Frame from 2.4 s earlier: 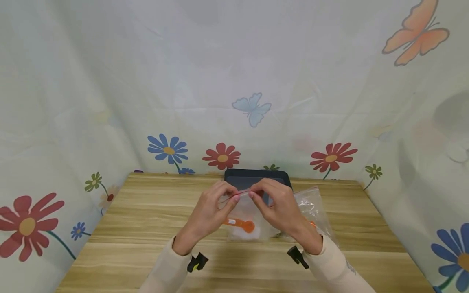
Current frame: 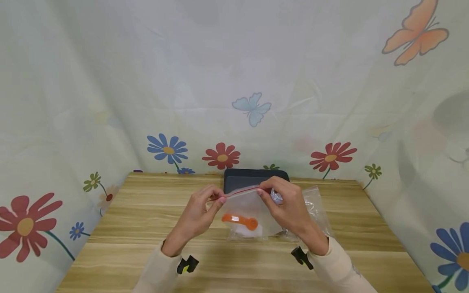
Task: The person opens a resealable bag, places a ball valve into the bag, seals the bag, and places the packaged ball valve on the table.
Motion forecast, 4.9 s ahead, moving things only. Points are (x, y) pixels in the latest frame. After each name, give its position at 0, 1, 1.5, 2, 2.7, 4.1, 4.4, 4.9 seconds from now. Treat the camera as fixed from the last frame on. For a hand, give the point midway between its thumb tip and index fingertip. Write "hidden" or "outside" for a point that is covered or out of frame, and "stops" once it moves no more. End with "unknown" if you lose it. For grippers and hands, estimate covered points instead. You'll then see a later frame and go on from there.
clear resealable bag containing a white ball valve with an orange handle: (245, 216) (251, 215) (251, 216) (252, 216) (248, 218) (245, 219) (233, 223) (209, 233)
left hand: (230, 199) (225, 201) (229, 202) (231, 203) (238, 201) (221, 202) (208, 201) (190, 210)
right hand: (260, 190) (270, 186) (270, 187) (271, 188) (265, 192) (265, 193) (257, 201) (236, 214)

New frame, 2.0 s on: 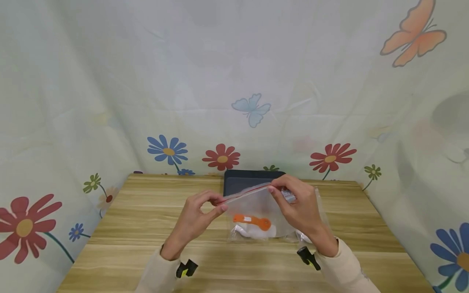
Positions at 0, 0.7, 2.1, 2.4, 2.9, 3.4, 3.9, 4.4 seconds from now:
clear resealable bag containing a white ball valve with an orange handle: (252, 216) (249, 218) (246, 219) (233, 223) (210, 233) (206, 227) (208, 221) (210, 219)
left hand: (231, 203) (238, 201) (221, 202) (209, 202) (190, 211) (186, 203) (191, 197) (195, 196)
right hand: (271, 188) (265, 192) (265, 193) (258, 202) (236, 214) (229, 204) (230, 192) (230, 190)

